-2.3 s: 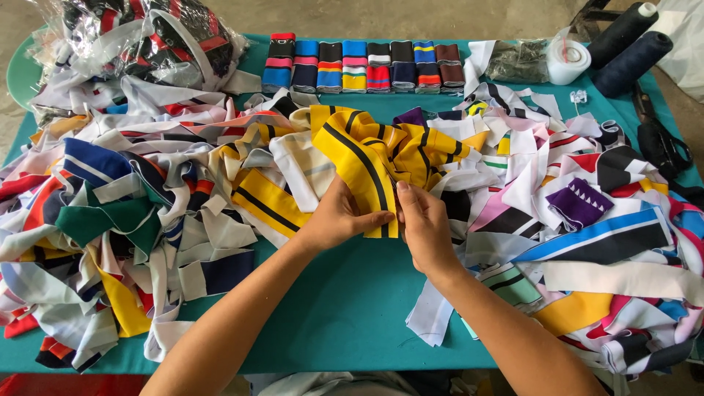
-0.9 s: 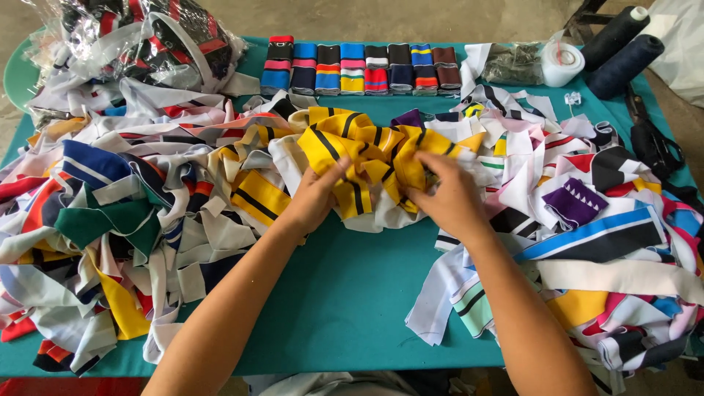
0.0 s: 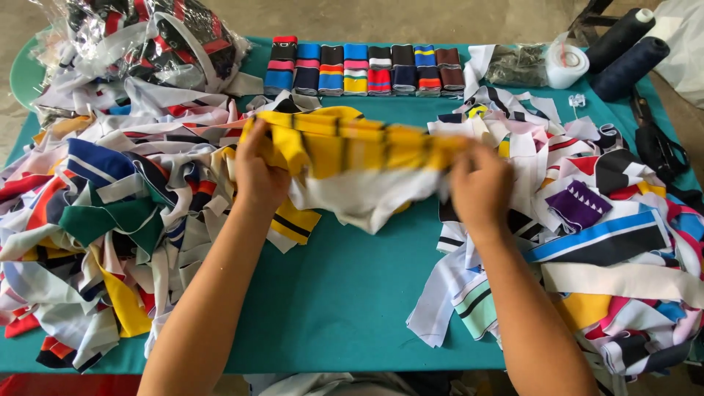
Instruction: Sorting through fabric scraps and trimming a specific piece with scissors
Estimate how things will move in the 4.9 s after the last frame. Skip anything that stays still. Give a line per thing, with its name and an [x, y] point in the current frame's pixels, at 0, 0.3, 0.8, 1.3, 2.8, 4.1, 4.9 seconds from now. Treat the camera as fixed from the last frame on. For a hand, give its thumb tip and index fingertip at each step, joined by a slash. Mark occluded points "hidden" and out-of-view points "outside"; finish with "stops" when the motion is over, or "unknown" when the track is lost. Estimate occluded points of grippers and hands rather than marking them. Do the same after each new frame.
yellow fabric with black stripes: [357, 160] [402, 153] [408, 152] [408, 149] [413, 147] [411, 140] [410, 142]
small thread snips: hidden hidden [418, 188] [390, 188] [386, 188] [387, 163] [385, 164]
left hand: [262, 118]/[272, 122] [326, 140]/[349, 148] [366, 174]/[375, 188] [370, 185]/[366, 165] [380, 178]/[371, 172] [383, 151]/[368, 137] [381, 153]/[365, 135]
right hand: [460, 153]/[451, 147] [479, 136]/[493, 112] [397, 185]/[395, 184] [405, 181]/[395, 219] [397, 182]/[384, 213] [395, 151]/[384, 180] [390, 155]/[382, 181]

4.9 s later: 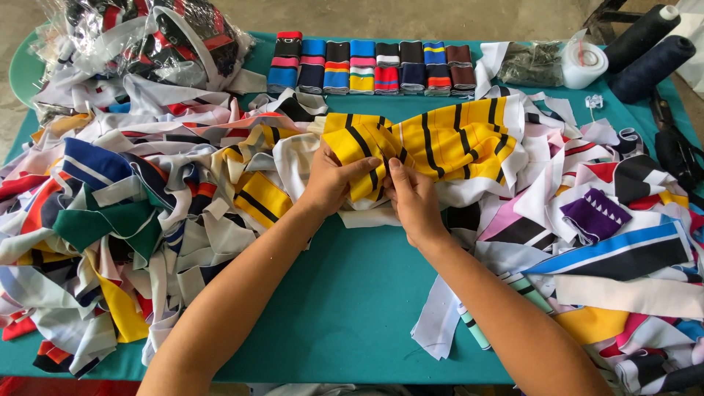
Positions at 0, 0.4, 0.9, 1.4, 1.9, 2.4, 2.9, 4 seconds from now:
left hand: [384, 158]/[368, 139] [387, 161]/[372, 141] [393, 164]/[377, 142] [395, 167]/[379, 145] [395, 175]/[381, 146] [390, 171]/[375, 139] [396, 183]/[383, 145] [398, 185]/[388, 148]
right hand: [394, 159]/[386, 186] [396, 160]/[387, 187] [399, 158]/[390, 189] [397, 157]/[398, 192] [397, 157]/[398, 193] [397, 161]/[398, 199] [405, 157]/[402, 197] [404, 156]/[406, 194]

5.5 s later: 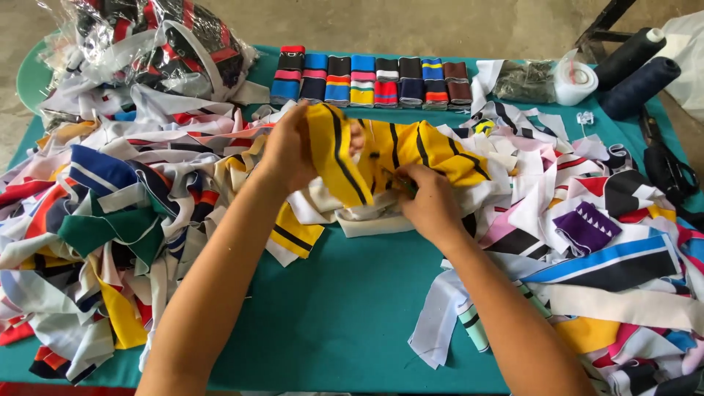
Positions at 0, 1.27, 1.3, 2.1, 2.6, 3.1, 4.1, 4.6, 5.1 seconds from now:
small thread snips: [404, 184] [430, 183] [418, 183] [420, 186] [426, 173] [421, 177] [398, 198] [400, 190] [402, 187]
left hand: [312, 96]/[337, 112] [361, 151]/[356, 152] [360, 151]/[355, 152] [371, 150]/[373, 150] [374, 140]/[377, 146] [381, 159]/[374, 139] [381, 169]/[375, 140] [385, 174]/[381, 141] [388, 175]/[380, 137]
right hand: [400, 189]/[395, 168] [400, 168]/[419, 142] [388, 171]/[410, 142] [394, 180]/[402, 173] [407, 165]/[407, 161] [440, 174]/[404, 188] [404, 181]/[391, 220] [410, 179]/[394, 219] [411, 184]/[397, 218]

